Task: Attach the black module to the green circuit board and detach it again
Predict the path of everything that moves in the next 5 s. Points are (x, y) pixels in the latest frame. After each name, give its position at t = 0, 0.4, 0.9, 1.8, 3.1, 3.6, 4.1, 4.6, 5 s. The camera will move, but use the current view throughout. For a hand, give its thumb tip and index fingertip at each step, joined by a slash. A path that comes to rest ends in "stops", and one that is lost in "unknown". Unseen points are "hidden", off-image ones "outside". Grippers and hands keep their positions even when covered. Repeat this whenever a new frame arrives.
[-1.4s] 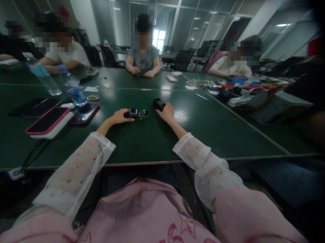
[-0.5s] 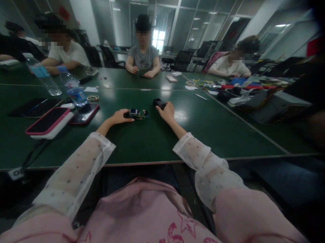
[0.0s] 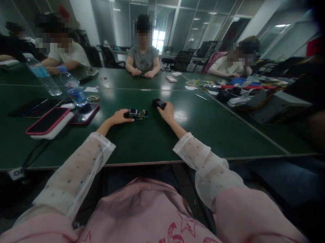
black rectangular module cover: (159, 104) (149, 100) (140, 111) (138, 114) stops
right hand: (159, 108)/(164, 103) (151, 104)/(154, 98) (143, 115)/(143, 106) (142, 121)/(142, 110) stops

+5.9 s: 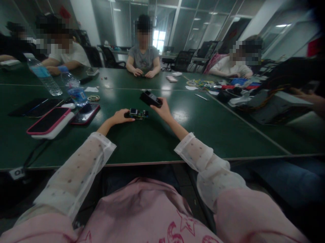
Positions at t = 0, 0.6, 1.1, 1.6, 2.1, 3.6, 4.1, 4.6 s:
black rectangular module cover: (151, 100) (157, 106) (157, 106) (157, 106) (156, 105) (141, 108) (139, 114) (139, 114)
right hand: (150, 105)/(156, 98) (155, 111)/(163, 104) (157, 106)/(162, 104) (157, 110)/(162, 104) (157, 110)/(162, 104) (143, 112)/(145, 104) (142, 119)/(142, 109) (142, 120)/(142, 110)

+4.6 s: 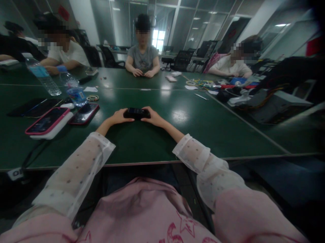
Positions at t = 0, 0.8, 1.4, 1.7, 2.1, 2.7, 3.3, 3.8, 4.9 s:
left hand: (134, 120)/(132, 113) (133, 112)/(132, 113) (133, 112)/(132, 113) (133, 112)/(132, 113) (134, 112)/(132, 113) (134, 112)/(132, 113) (134, 112)/(132, 113) (134, 112)/(132, 113) (134, 119)/(133, 112)

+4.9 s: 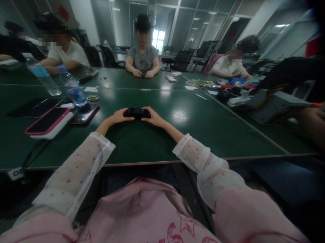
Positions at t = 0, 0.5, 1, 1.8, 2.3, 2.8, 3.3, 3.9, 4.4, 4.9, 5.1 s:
black rectangular module cover: (138, 113) (139, 113) (141, 108) (164, 101) (162, 104) (162, 104) (162, 104) (160, 100) (141, 106) (139, 113) (138, 113)
right hand: (142, 120)/(141, 110) (142, 119)/(142, 109) (143, 114)/(145, 104) (163, 106)/(169, 101) (161, 109)/(167, 103) (161, 105)/(169, 100) (161, 107)/(168, 101) (161, 104)/(166, 98) (144, 110)/(145, 101) (143, 117)/(142, 108) (142, 120)/(141, 110)

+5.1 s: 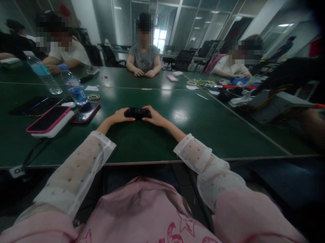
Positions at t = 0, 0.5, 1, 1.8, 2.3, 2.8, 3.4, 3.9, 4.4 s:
black rectangular module cover: (139, 113) (139, 113) (139, 113) (139, 113) (139, 113) (143, 107) (165, 100) (163, 103) (163, 103)
right hand: (143, 119)/(142, 109) (144, 120)/(143, 109) (144, 121)/(143, 109) (144, 121)/(143, 110) (143, 120)/(144, 110) (145, 114)/(147, 104) (164, 106)/(170, 100) (162, 109)/(168, 104) (162, 110)/(169, 103)

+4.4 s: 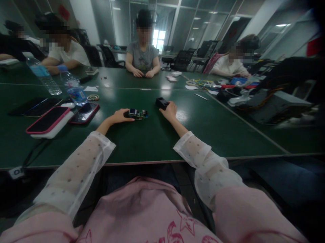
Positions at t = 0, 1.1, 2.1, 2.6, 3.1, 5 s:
black rectangular module cover: (162, 103) (162, 103) (148, 100) (140, 107) (140, 113) (139, 114)
right hand: (161, 110)/(168, 103) (161, 109)/(168, 103) (149, 106)/(152, 99) (142, 115)/(144, 105) (143, 119)/(143, 110) (143, 121)/(142, 111)

